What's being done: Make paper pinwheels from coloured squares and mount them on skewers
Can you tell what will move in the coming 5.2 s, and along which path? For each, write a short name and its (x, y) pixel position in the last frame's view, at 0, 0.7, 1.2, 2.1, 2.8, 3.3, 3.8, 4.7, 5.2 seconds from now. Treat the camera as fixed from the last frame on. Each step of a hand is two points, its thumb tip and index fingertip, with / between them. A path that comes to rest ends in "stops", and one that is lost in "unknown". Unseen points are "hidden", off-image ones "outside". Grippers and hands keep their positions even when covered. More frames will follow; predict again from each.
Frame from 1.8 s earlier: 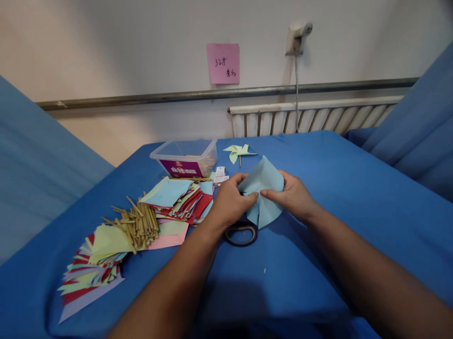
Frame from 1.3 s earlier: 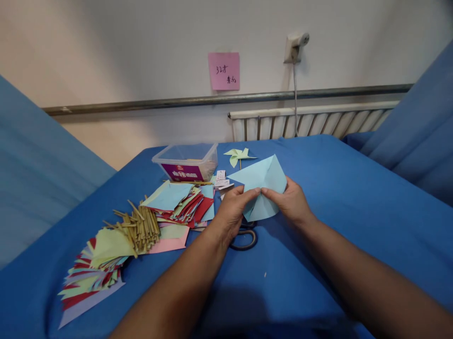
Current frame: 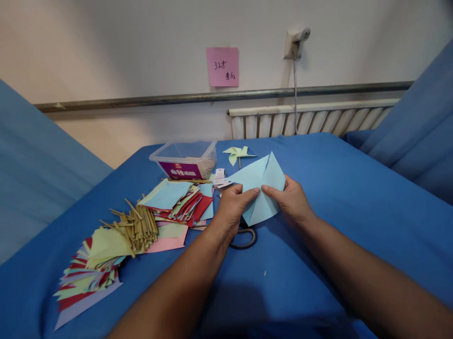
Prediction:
light blue paper pinwheel: (260, 187) (239, 179) (243, 185) (245, 182) (249, 181) stops
left hand: (262, 190)/(257, 191) (241, 178)/(236, 177) (248, 183)/(242, 181) (253, 184)/(246, 185) (258, 185)/(253, 186) (259, 186)/(254, 189) stops
right hand: (261, 187)/(265, 177) (265, 202)/(250, 190) (252, 209)/(246, 205) (259, 195)/(261, 200) (264, 188)/(268, 197) (263, 191)/(267, 198) (264, 191)/(268, 198) (264, 191)/(268, 198) (262, 190)/(267, 192)

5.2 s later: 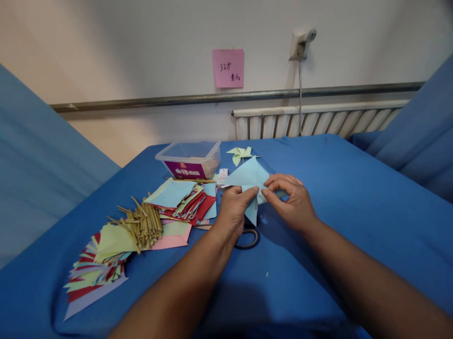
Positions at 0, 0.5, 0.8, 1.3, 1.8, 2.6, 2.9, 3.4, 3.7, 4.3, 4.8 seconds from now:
light blue paper pinwheel: (253, 184) (265, 198) (261, 199) (270, 181) (265, 184) (243, 182) (247, 185) (254, 186) stops
left hand: (262, 187)/(257, 191) (264, 203)/(256, 203) (260, 205)/(253, 207) (261, 186)/(262, 187) (264, 188)/(262, 185) (240, 180)/(237, 173) (247, 184)/(245, 177) (258, 189)/(255, 189) stops
right hand: (266, 190)/(270, 193) (266, 200)/(259, 189) (260, 203)/(257, 193) (273, 181)/(274, 177) (264, 186)/(267, 178) (260, 201)/(249, 194) (252, 207)/(253, 203) (263, 192)/(268, 199) (263, 193)/(268, 199) (262, 193)/(267, 198) (264, 187)/(271, 179)

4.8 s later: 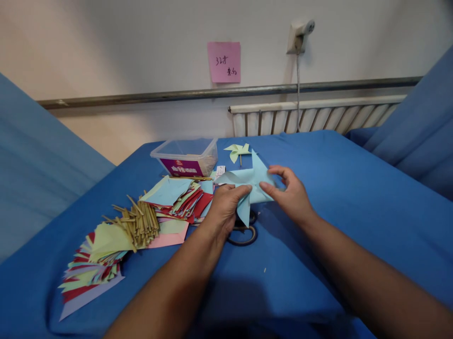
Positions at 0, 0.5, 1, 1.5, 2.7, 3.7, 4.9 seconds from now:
light blue paper pinwheel: (251, 184) (258, 201) (270, 176) (261, 183) (242, 182) (252, 183) (255, 183)
left hand: (255, 187)/(254, 185) (257, 203)/(258, 198) (257, 181)/(254, 180) (261, 187)/(259, 183) (243, 179)/(241, 173) (257, 185)/(255, 184) (259, 187)/(257, 186)
right hand: (262, 184)/(269, 176) (256, 200)/(257, 187) (272, 176)/(276, 173) (260, 184)/(268, 178) (256, 199)/(248, 194) (259, 189)/(265, 195) (259, 188)/(266, 195)

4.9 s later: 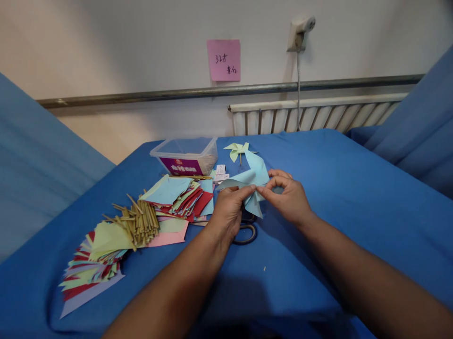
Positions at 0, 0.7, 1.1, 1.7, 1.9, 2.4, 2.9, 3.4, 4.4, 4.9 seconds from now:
light blue paper pinwheel: (254, 182) (254, 182) (254, 182) (255, 182) (255, 182) (254, 183) (256, 185) (260, 190) (205, 164) (210, 167)
left hand: (259, 186)/(256, 185) (259, 187)/(256, 185) (258, 186)/(256, 186) (260, 187)/(257, 187) (260, 187)/(258, 185) (260, 187)/(258, 185) (260, 188)/(259, 185) (265, 195)/(263, 194) (207, 166)/(201, 162) (210, 167)/(206, 166)
right hand: (259, 187)/(266, 194) (258, 188)/(265, 194) (259, 187)/(265, 194) (260, 188)/(267, 195) (260, 188)/(267, 195) (261, 187)/(267, 195) (263, 182)/(271, 167) (261, 192)/(262, 179) (260, 186)/(260, 185) (232, 195)/(227, 198)

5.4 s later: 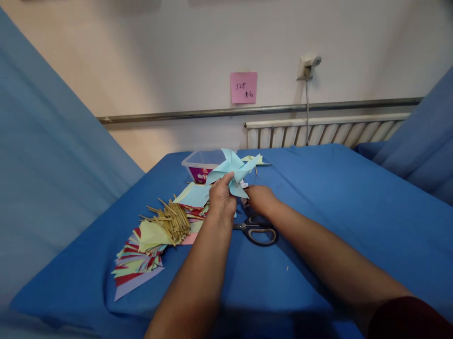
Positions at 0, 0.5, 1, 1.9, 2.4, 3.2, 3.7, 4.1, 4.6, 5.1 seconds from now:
light blue paper pinwheel: (234, 172) (233, 172) (234, 171) (248, 175) (251, 176) (255, 178) (255, 177) (256, 178) (255, 177) (269, 182)
small metal pin: hidden hidden (254, 193) (264, 200) (270, 204) hidden hidden hidden hidden (272, 191)
left hand: (235, 173)/(231, 171) (233, 173)/(229, 172) (235, 173)/(231, 172) (250, 177)/(245, 177) (253, 178)/(248, 179) (257, 179)/(251, 181) (258, 180)/(253, 182) (259, 180)/(255, 181) (258, 180)/(255, 181) (271, 187)/(268, 185)
right hand: (249, 198)/(241, 194) (247, 199)/(244, 198) (257, 194)/(256, 197) (276, 203)/(275, 207) (274, 206)/(274, 209) (274, 204)/(274, 209) (275, 205)/(273, 209) (274, 206)/(274, 207) (276, 208)/(276, 212) (275, 191)/(274, 193)

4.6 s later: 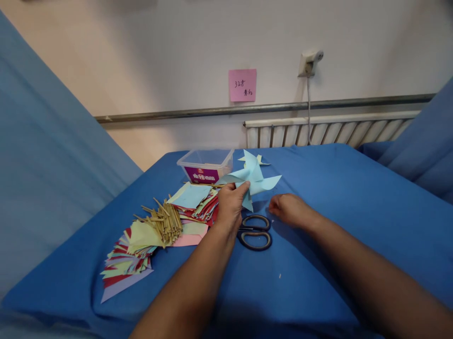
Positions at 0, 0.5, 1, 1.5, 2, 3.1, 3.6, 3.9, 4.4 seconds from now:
light blue paper pinwheel: (250, 179) (264, 184) (266, 184) (267, 184) (268, 185) (267, 185) (273, 184) stops
left hand: (253, 182)/(250, 183) (266, 189)/(264, 187) (270, 191)/(268, 187) (270, 191)/(267, 187) (270, 191)/(269, 187) (269, 194)/(270, 193) stops
right hand: (272, 211)/(272, 215) (270, 194)/(269, 196) (273, 192)/(271, 194) (273, 192)/(272, 194) (274, 192)/(272, 194) (271, 190)/(277, 181) (271, 192)/(272, 187) stops

